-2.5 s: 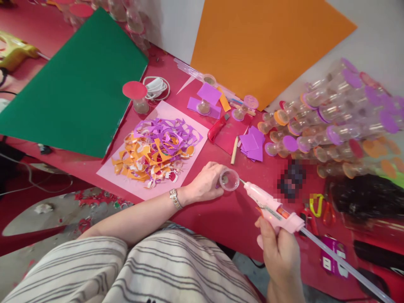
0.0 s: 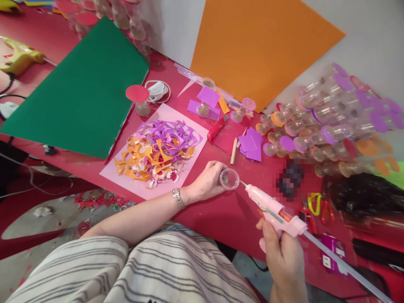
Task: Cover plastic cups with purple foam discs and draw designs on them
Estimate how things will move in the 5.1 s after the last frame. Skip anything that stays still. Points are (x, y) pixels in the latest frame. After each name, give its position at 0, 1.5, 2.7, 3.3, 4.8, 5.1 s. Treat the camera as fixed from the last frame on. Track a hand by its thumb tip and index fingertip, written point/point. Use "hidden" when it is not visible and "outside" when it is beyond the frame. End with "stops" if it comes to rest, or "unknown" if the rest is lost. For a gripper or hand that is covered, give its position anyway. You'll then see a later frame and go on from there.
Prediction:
left hand: (229, 188)/(227, 176) (224, 186)/(231, 176) (224, 187)/(230, 175) (226, 185)/(226, 177) (222, 185)/(229, 175) (221, 186)/(229, 176)
right hand: (264, 224)/(260, 227) (257, 231)/(257, 231) (259, 217)/(259, 219) (266, 223)/(257, 221) (258, 222)/(256, 220) (256, 221)/(258, 222)

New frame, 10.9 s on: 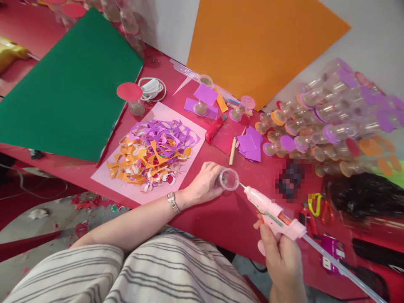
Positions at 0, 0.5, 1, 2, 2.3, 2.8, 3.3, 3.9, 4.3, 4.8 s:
pink hot glue gun: (274, 215) (275, 214) (273, 211) (273, 211) (271, 206) (265, 201) (268, 203) (274, 210) (277, 216) (273, 219)
right hand: (261, 226)/(256, 220) (257, 226)/(257, 222) (257, 221)/(256, 219) (257, 219)/(254, 218) (256, 216)/(253, 214) (252, 211)/(247, 211) (255, 212)/(249, 215) (266, 219)/(252, 215) (269, 226)/(256, 222) (263, 227)/(254, 228)

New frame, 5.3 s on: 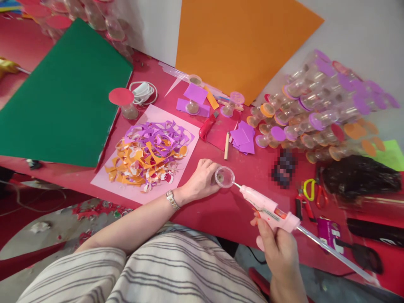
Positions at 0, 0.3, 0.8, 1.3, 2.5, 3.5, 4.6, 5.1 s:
pink hot glue gun: (268, 211) (267, 212) (271, 213) (261, 215) (266, 214) (267, 211) hidden (265, 189)
right hand: (256, 220)/(251, 222) (257, 220)/(252, 225) (259, 221)/(251, 227) (249, 225)/(245, 226) (254, 223)/(249, 225) (254, 221)/(251, 224) unknown

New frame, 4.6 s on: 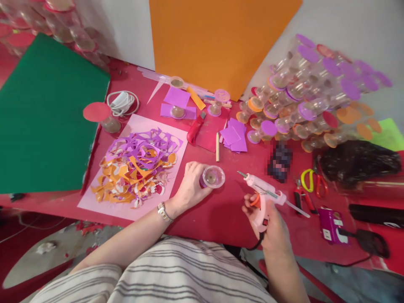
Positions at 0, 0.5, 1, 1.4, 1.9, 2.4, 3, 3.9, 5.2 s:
clear plastic cup with purple base: (213, 177) (217, 178) (218, 183) (216, 183) (215, 182) (211, 189) stops
purple foam square: (234, 134) (234, 134) (234, 134) (234, 134) (232, 133) (243, 137) (229, 171) (225, 185) (219, 186)
left hand: (212, 183)/(212, 174) (211, 184)/(214, 176) (213, 188)/(217, 180) (210, 191)/(217, 178) (203, 192)/(217, 174) (195, 172)/(199, 162) (214, 166)/(209, 168) (211, 173)/(215, 174) (204, 166)/(206, 161)

